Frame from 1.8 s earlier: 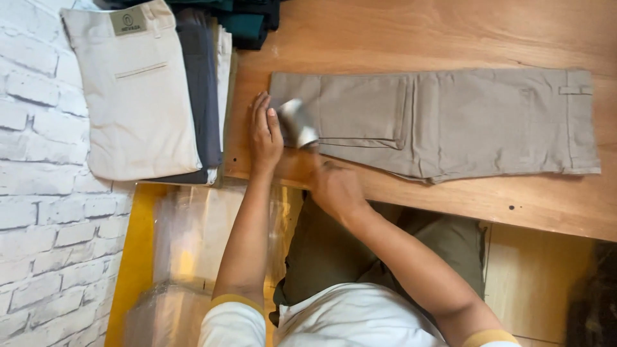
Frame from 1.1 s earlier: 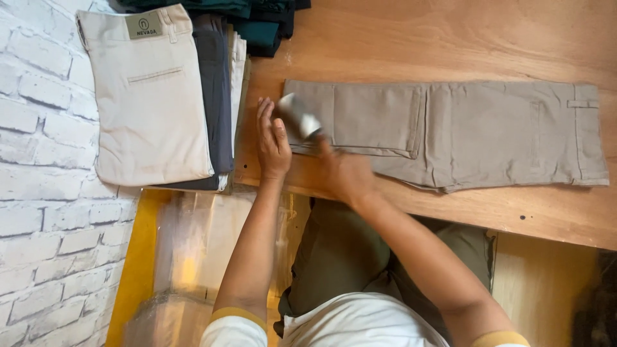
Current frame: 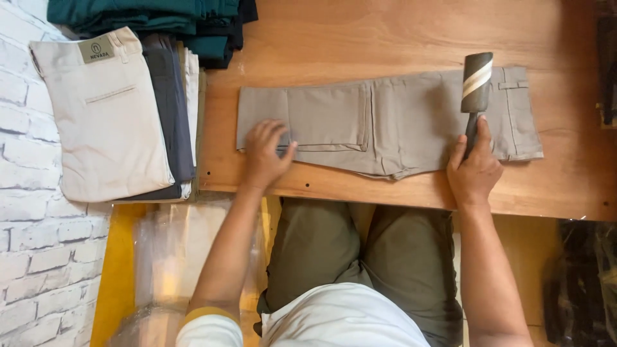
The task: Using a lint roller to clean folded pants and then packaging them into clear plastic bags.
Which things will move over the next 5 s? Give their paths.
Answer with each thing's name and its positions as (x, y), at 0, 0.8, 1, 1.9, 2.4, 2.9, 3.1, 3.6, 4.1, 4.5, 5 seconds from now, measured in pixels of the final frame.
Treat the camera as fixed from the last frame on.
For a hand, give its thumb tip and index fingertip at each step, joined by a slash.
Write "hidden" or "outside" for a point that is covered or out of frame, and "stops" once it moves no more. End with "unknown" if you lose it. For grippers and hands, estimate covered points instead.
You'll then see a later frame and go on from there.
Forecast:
lint roller: (476, 93) (477, 93) (475, 92) (547, 74) (525, 64) (497, 51) (483, 45) (353, 88) (409, 98) (314, 112) (352, 109)
taupe-grey pants: (386, 123) (379, 125) (372, 127) (365, 130) (410, 127) (404, 127) (400, 126) (379, 127) (361, 124) (355, 126) (348, 128)
left hand: (297, 144)/(289, 128) (272, 98)/(272, 98) (165, 93)/(176, 94) (152, 108)/(156, 89) (185, 119)/(188, 108) (180, 111)/(177, 106) (182, 111)/(180, 102) (183, 109)/(179, 107) (184, 116)/(178, 114) (186, 115)/(177, 115) (183, 106)/(180, 105)
right hand: (465, 137)/(486, 119) (467, 137)/(483, 122) (468, 136)/(481, 132) (525, 126)/(546, 132) unknown

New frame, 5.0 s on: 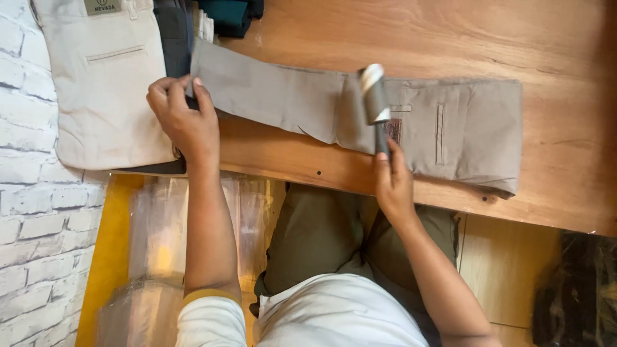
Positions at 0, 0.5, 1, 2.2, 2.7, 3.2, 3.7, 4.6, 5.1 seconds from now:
lint roller: (376, 102) (543, 128) (558, 146) (449, 123) (538, 137) (506, 125) (425, 118) (328, 101) (250, 96)
taupe-grey pants: (366, 120) (392, 126) (391, 116) stops
left hand: (196, 80)/(193, 79) (409, 37)/(411, 19) (449, 141)/(462, 123) (381, 138)/(380, 107) (380, 139)/(384, 115) (381, 137)/(383, 116) (337, 132)/(324, 110) (235, 118)/(228, 111) (224, 120)/(221, 112)
right hand: (382, 156)/(383, 138) (491, 194)/(502, 185) (509, 207)/(529, 192) (436, 193)/(456, 158) (512, 184)/(527, 162) (482, 171)/(498, 155) (412, 173)/(420, 146) (326, 164)/(328, 144) (260, 149)/(259, 120)

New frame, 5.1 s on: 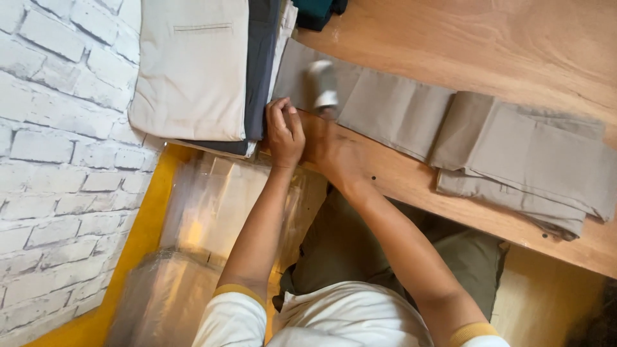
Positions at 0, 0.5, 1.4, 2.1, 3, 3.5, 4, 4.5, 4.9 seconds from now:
lint roller: (324, 89) (338, 81) (508, 121) outside outside outside outside (443, 146) (433, 145)
left hand: (290, 108)/(289, 100) (288, 106)/(288, 97) (311, 107)/(306, 98) (530, 189)/(535, 179) (301, 87)/(303, 87) (283, 87)/(272, 73) (305, 88)/(299, 66) (346, 110)/(328, 91) (293, 112)/(280, 112)
right hand: (322, 143)/(327, 114) (336, 137)/(343, 109) (483, 180)/(501, 152) (602, 213)/outside (602, 212)/outside (593, 208)/(612, 196) (590, 205)/(613, 196) (430, 194)/(470, 174) (430, 188)/(462, 176)

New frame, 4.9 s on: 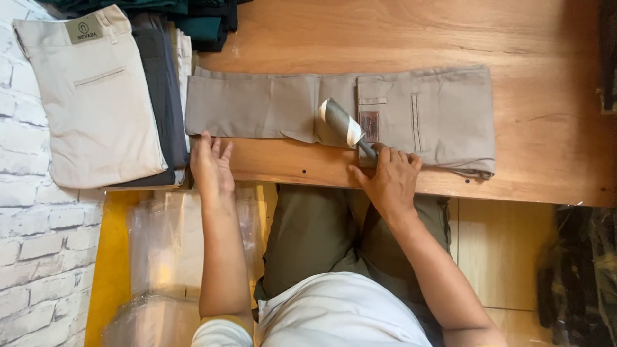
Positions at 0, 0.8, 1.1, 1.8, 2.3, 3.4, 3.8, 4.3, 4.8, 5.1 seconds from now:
lint roller: (345, 127) (347, 138) (353, 143) outside (595, 105) (417, 106) (494, 53) (480, 58) (478, 195) (471, 179)
taupe-grey pants: (347, 108) (345, 111) (345, 110) (392, 108) (365, 121) (365, 121) (366, 121) (372, 121) (366, 131) (366, 134)
left hand: (207, 132)/(201, 135) (216, 108)/(197, 109) (203, 107)/(194, 121) (155, 89)/(153, 92) (112, 108)/(88, 106) (298, 113)/(282, 88) (287, 100)/(281, 91) (272, 100)/(269, 91) (255, 163)/(253, 159) (264, 172)/(261, 162)
right hand: (356, 167)/(378, 149) (371, 172)/(379, 148) (381, 162)/(384, 150) (591, 114)/(591, 130) (537, 148)/(572, 136) (430, 150)/(441, 130) (488, 96)/(509, 96) (506, 91)/(512, 81) (512, 205)/(521, 204) (481, 211)/(501, 216)

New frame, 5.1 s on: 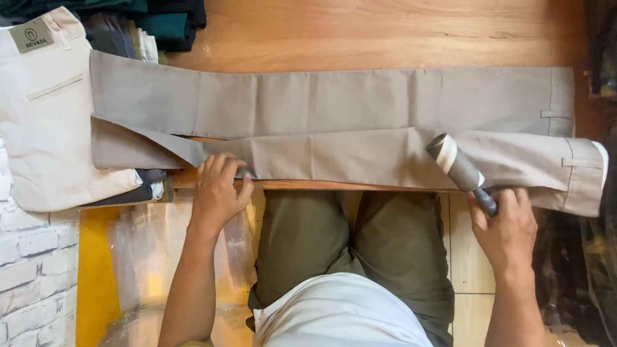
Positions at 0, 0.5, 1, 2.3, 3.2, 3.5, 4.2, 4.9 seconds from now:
lint roller: (461, 169) (430, 151) (324, 155) (392, 101) (260, 115) (331, 83) (271, 71) (344, 154)
left hand: (248, 177)/(243, 166) (320, 152)/(308, 124) (301, 143)/(287, 118) (273, 132)/(255, 108) (252, 126)/(236, 105) (239, 127)/(221, 104) (222, 132)/(201, 107) (231, 127)/(222, 108)
right hand: (472, 201)/(492, 205) (430, 203)/(438, 194) (348, 198)/(356, 190) (397, 150)/(406, 138) (287, 162)/(288, 145) (324, 137)/(334, 116) (291, 123)/(285, 117) (351, 203)/(360, 203)

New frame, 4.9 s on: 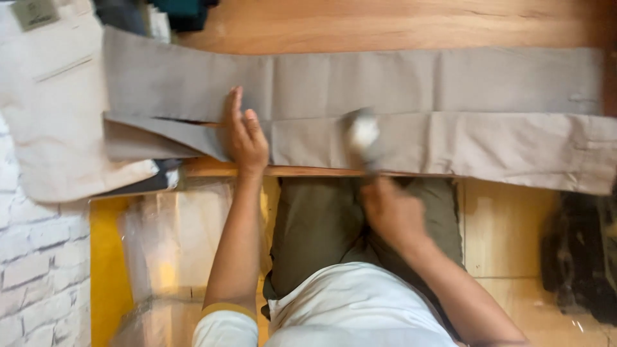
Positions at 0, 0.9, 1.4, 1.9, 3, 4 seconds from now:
lint roller: (363, 141) (405, 139) outside outside (581, 52) (542, 33)
left hand: (248, 113)/(239, 92) (266, 111)/(261, 104) (284, 159)/(287, 140) (269, 156)/(274, 148) (265, 77)/(248, 84) (245, 65)/(223, 64)
right hand: (370, 191)/(380, 191) (420, 185)/(429, 170) (578, 202)/(588, 204) (595, 181)/(604, 202) (557, 83)/(569, 93) (549, 83)/(544, 67)

